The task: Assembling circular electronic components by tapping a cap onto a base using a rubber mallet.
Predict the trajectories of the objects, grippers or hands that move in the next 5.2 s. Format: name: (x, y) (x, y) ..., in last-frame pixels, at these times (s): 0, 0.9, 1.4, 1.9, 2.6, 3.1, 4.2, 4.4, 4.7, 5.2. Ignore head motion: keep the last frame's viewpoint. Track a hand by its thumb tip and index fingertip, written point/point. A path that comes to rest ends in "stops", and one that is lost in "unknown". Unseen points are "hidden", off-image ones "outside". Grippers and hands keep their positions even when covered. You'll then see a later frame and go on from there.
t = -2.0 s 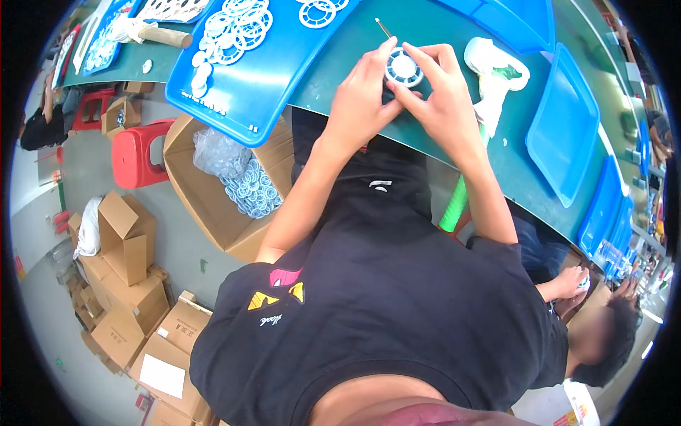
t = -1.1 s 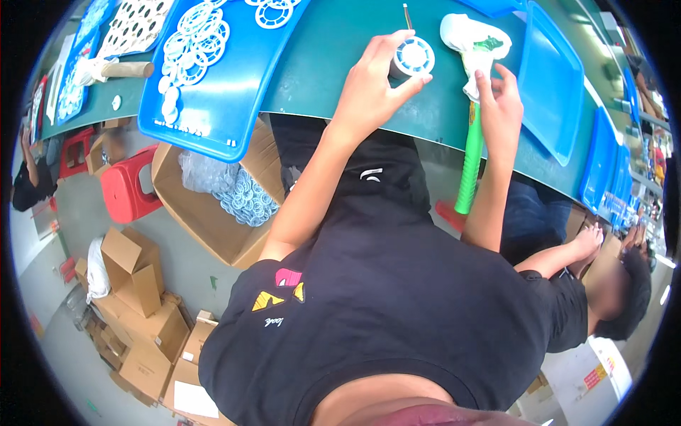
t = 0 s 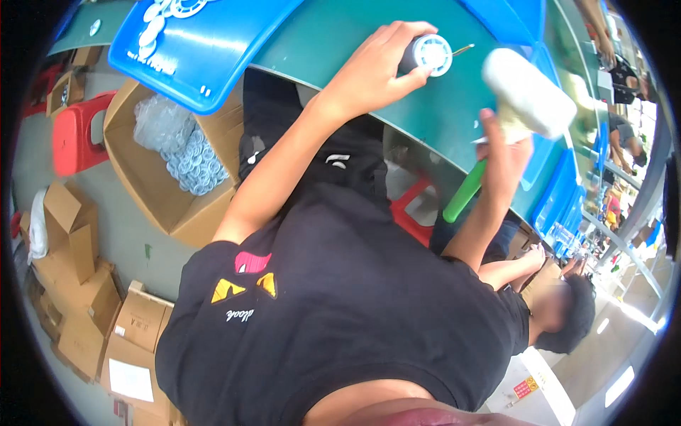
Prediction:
green-handled mallet with white wrapped head: (509, 126) (495, 110) (488, 97) (515, 92) (489, 68) (438, 43) stops
pale blue capped cylindrical component with wire: (429, 55) (431, 53) (432, 51) (431, 50) (432, 51) (422, 51) (535, 149) (535, 149) hidden hidden
left hand: (435, 78)/(434, 25) (429, 71)/(419, 9) (431, 66)/(421, 8) (435, 70)/(422, 15) (426, 63)/(421, 18) (412, 35)/(407, 16) (401, 52)/(402, 44) (396, 49)/(396, 37) (339, 38)/(338, 34) (352, 64)/(351, 58)
right hand: (486, 109)/(491, 110) (474, 110)/(481, 100) (466, 97)/(472, 88) (487, 85)/(489, 80) (475, 64)/(493, 52) (409, 64)/(412, 31) (407, 53)/(449, 32) (433, 23)/(475, 6) outside unknown

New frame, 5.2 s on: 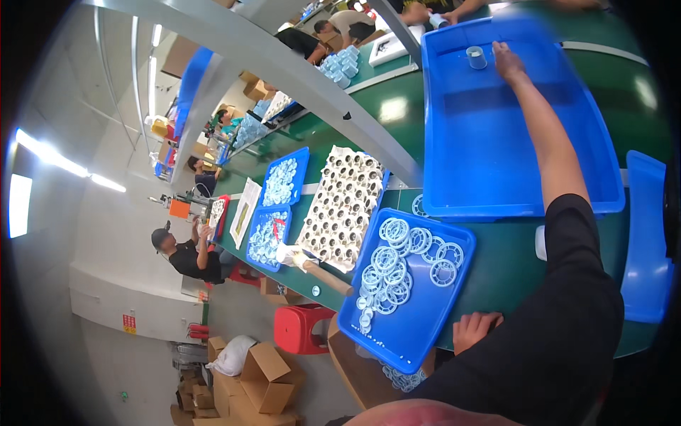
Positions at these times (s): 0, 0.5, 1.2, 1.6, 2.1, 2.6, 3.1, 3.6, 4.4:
pale blue cylindrical base with wire: (477, 58) (467, 80) (443, 376) (482, 352) (500, 351) (512, 347) (514, 349) (496, 376) (464, 372)
pale blue cylindrical base with wire: (501, 51) (505, 104) (469, 296) (495, 270) (510, 316) (510, 316) (503, 346) (496, 366) (518, 235)
left hand: (498, 319)/(496, 316) (501, 320)/(497, 319) (486, 307)/(438, 281) (493, 305)/(468, 277) (500, 314)/(489, 285) (514, 308)/(499, 282) (512, 311)/(498, 284) (505, 308)/(487, 287) (506, 310)/(492, 293)
right hand: (498, 54)/(493, 42) (478, 79)/(471, 74) (485, 287)/(473, 273) (503, 249)/(498, 254) (505, 244)/(505, 247) (539, 276)/(542, 270) (493, 326)/(501, 309) (489, 386)/(491, 363) (508, 285)/(501, 269)

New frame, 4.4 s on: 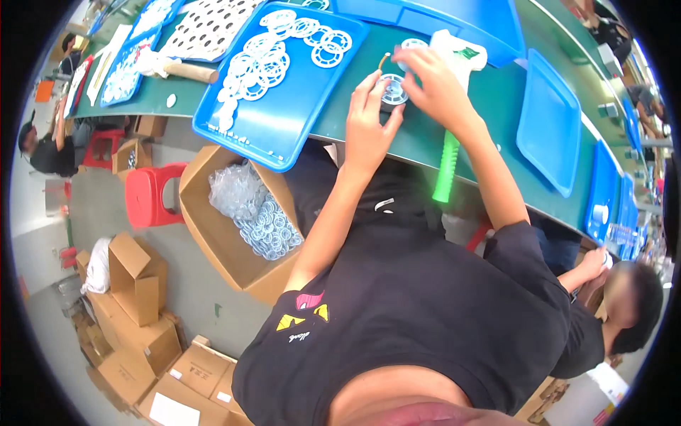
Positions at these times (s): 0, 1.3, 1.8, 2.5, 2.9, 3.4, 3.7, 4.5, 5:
green-handled mallet with white wrapped head: (456, 91) (456, 91) (456, 91) (456, 91) (456, 91) (456, 91) (456, 91) (456, 91) (476, 99)
pale blue cylindrical base with wire: (392, 91) (385, 88) (380, 84) (375, 95) (374, 93) (370, 95) (372, 91) (373, 92) (394, 101)
pale blue slotted ring cap: (327, 54) (327, 54) (327, 54) (327, 54) (319, 53) (346, 71) (372, 88) (373, 90) (396, 99)
small white plastic disc: (226, 114) (221, 119) (280, 102) (373, 89) (374, 89) (369, 91) (372, 89) (373, 90) (396, 99)
left hand: (399, 107)/(387, 79) (396, 101)/(371, 76) (390, 111)/(372, 79) (388, 110)/(364, 82) (387, 108)/(363, 79) (383, 110)/(359, 83) (381, 111)/(361, 81) (392, 106)/(359, 76) (406, 119)/(391, 81)
right hand: (404, 77)/(398, 58) (251, 121)/(233, 114) (247, 93)/(244, 87) (375, 78)/(370, 67) (319, 65)/(315, 55) (333, 68)/(323, 35) (370, 105)/(374, 68) (372, 107)/(373, 75) (467, 100)/(479, 85)

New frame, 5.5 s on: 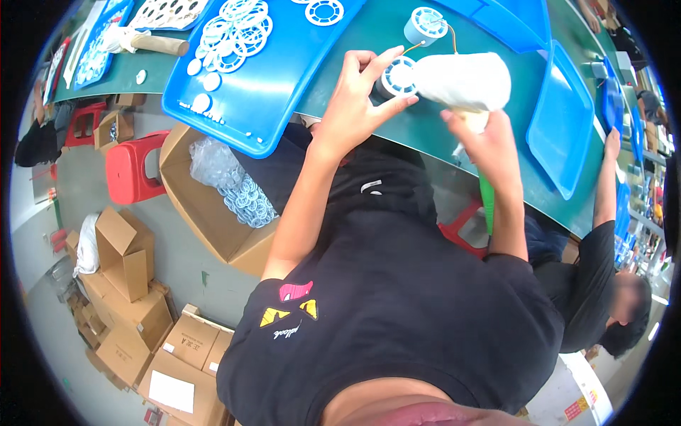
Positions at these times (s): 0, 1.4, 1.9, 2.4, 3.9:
green-handled mallet with white wrapped head: (473, 115) (480, 128) (487, 115) (489, 100) (466, 107)
pale blue cylindrical base with wire: (399, 78) (415, 87) (411, 84) (412, 86) (495, 80)
pale blue cylindrical base with wire: (426, 26) (426, 26) (426, 26) (426, 26) (401, 34)
pale blue slotted ring cap: (401, 76) (417, 85) (413, 82) (414, 84) (496, 78)
small white plastic disc: (401, 76) (418, 85) (413, 81) (414, 84) (496, 78)
left hand: (411, 103)/(400, 52) (421, 111)/(400, 54) (418, 110)/(390, 50) (411, 109)/(389, 53) (409, 54)/(387, 17)
right hand: (446, 116)/(450, 109) (462, 123)/(461, 119) (461, 114)/(462, 109) (460, 106)/(463, 91) (453, 108)/(473, 79)

